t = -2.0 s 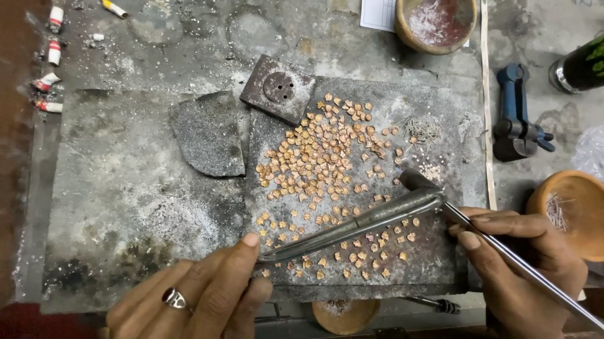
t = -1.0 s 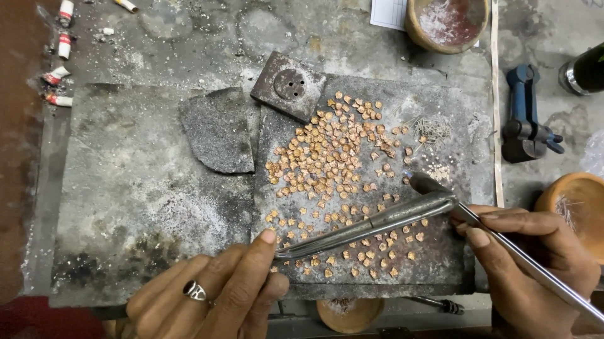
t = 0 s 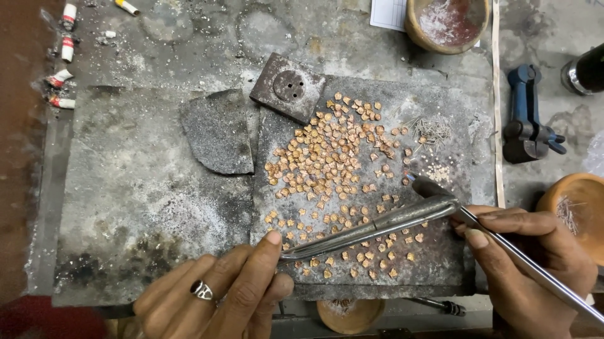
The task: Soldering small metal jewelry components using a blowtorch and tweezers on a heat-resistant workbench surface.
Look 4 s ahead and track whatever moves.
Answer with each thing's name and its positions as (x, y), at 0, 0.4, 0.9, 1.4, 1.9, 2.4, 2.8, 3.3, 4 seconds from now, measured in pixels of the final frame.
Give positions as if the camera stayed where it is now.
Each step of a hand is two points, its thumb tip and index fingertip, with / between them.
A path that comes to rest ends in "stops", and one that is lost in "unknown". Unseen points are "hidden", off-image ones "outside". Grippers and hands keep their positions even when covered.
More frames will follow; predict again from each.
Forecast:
metal gas blowtorch: (364, 233) (336, 235) (297, 246) (307, 258) (304, 255) (305, 270) (316, 274) (322, 270) (323, 270)
long steel tweezers: (525, 261) (524, 259) (524, 247) (529, 159) (535, 181) (496, 281) (492, 283) stops
left hand: (289, 275)/(279, 233) (245, 290)/(239, 240) (194, 298)/(184, 251) (206, 306)/(186, 262) (191, 302)/(189, 259) (205, 309)/(200, 263) (225, 310)/(223, 263) (235, 308)/(230, 262) (237, 309)/(232, 263)
right hand: (468, 233)/(487, 228) (486, 239)/(501, 235) (501, 235)/(509, 227) (513, 151)/(521, 158) (512, 178)/(527, 177) (459, 266)/(474, 266) stops

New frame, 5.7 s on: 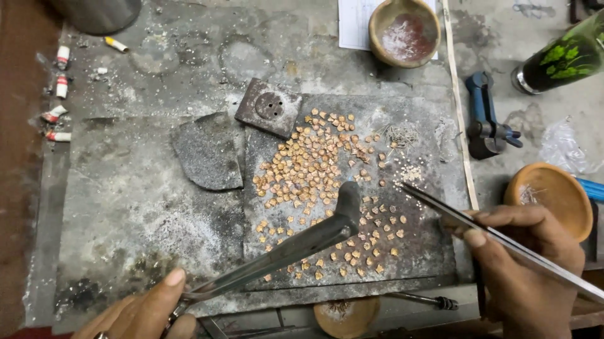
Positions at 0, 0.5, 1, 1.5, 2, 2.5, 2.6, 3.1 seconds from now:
metal gas blowtorch: (281, 256) (280, 258) (278, 258) (277, 268) (275, 264) (310, 259) (320, 253) (342, 241)
long steel tweezers: (505, 241) (511, 226) (524, 225) (521, 279) (505, 288) (513, 277) (509, 274) (509, 271)
left hand: (194, 330)/(180, 273) (195, 313)/(176, 271) (198, 318)/(178, 266) outside/(182, 275) (188, 320)/(182, 271) (222, 307)/(216, 267) (231, 304)/(226, 263) (266, 283)/(260, 248)
right hand: (467, 228)/(482, 221) (463, 202)/(483, 199) (481, 204)/(500, 203) (499, 273)/(512, 271) (478, 279)/(491, 272) (486, 274)/(493, 277) (484, 268)/(490, 268) (464, 257)/(476, 249)

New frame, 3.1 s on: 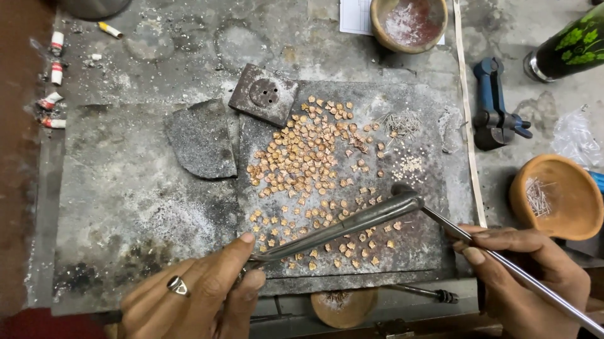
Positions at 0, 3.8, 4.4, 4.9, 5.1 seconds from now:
metal gas blowtorch: (332, 233) (309, 318) (238, 268) (259, 232) (254, 226)
long steel tweezers: (510, 266) outside (564, 307) (543, 256) (538, 257)
left hand: (253, 274)/(249, 239) outside/(152, 338) (148, 338)/(90, 290) (155, 312)/(144, 262) (138, 310)/(141, 268)
right hand: (464, 251)/(476, 243) outside (521, 301)/(514, 267) (487, 256)/(489, 236) (497, 258)/(488, 239)

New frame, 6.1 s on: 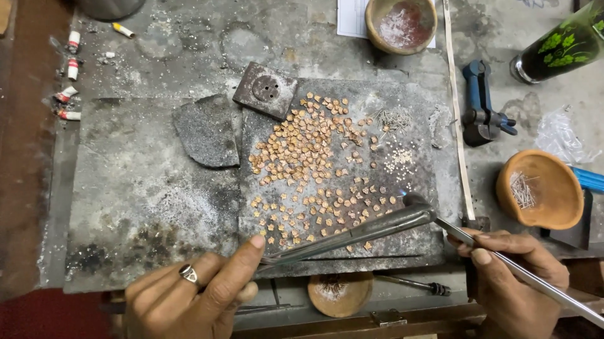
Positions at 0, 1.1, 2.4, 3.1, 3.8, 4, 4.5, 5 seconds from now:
metal gas blowtorch: (344, 239) (340, 230) (315, 229) (312, 233) (312, 230) (315, 233) (330, 235) (334, 233)
long steel tweezers: (519, 269) (496, 241) (497, 231) (492, 235) (504, 168) (506, 213) (499, 254) (491, 258)
left hand: (247, 272)/(257, 240) (254, 267)/(254, 233) (223, 259)/(220, 239) (212, 266)/(215, 243) (219, 271)/(219, 239) (220, 281)/(223, 241) (239, 278)/(243, 238) (251, 270)/(251, 233)
right hand: (475, 250)/(484, 243) (465, 221)/(469, 216) (461, 213)/(461, 208) (460, 227)/(465, 214) (466, 185)/(456, 170) (470, 222)/(468, 211) (471, 239)/(475, 231) (450, 235)/(457, 223)

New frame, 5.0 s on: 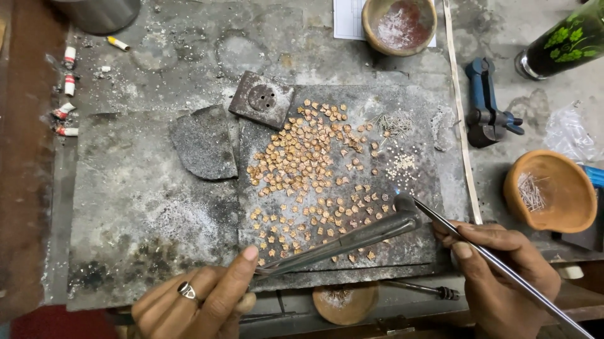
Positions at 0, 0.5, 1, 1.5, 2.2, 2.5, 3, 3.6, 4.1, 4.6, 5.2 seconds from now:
metal gas blowtorch: (336, 248) (344, 251) (350, 246) (349, 249) (350, 253) (317, 276) (323, 292) (336, 290) (335, 287) (338, 292) (342, 290)
long steel tweezers: (500, 266) (492, 257) (491, 256) (492, 257) (489, 258) (478, 274) (475, 282) (478, 280) (471, 285) stops
left hand: (251, 289)/(251, 250) (265, 271)/(265, 252) (270, 281)/(269, 251) (271, 279)/(267, 252) (265, 286)/(266, 256) (204, 291)/(211, 272) (207, 297)/(220, 282) (218, 294)/(242, 279) (217, 293)/(240, 278) (225, 300)/(241, 282) (229, 302)/(245, 284)
right hand: (457, 242)/(464, 230) (458, 239)/(466, 232) (458, 241)/(467, 231) (458, 242)/(466, 229) (462, 245)/(471, 237) (457, 262)/(464, 257) (459, 277)/(463, 268) (464, 276)/(468, 268) (454, 279)/(459, 270) stops

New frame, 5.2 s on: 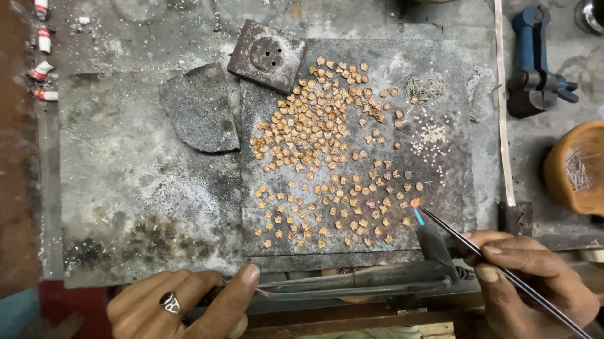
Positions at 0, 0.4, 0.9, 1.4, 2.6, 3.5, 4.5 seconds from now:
metal gas blowtorch: (357, 279) (356, 278) (286, 271) (275, 278) (294, 260) (350, 243) (382, 229)
long steel tweezers: (504, 270) (503, 270) (503, 269) (496, 270) (548, 276) (557, 235) (536, 227)
left hand: (232, 288)/(248, 272) (233, 287)/(248, 270) (178, 319)/(159, 276) (174, 319)/(145, 267) (176, 295)/(163, 260) (240, 264)/(244, 244) (281, 255)/(272, 236)
right hand: (484, 265)/(491, 254) (486, 264)/(490, 254) (481, 262)/(488, 253) (482, 271)/(494, 253) (521, 269)/(516, 241) (525, 237)/(525, 225) (503, 218)/(520, 212)

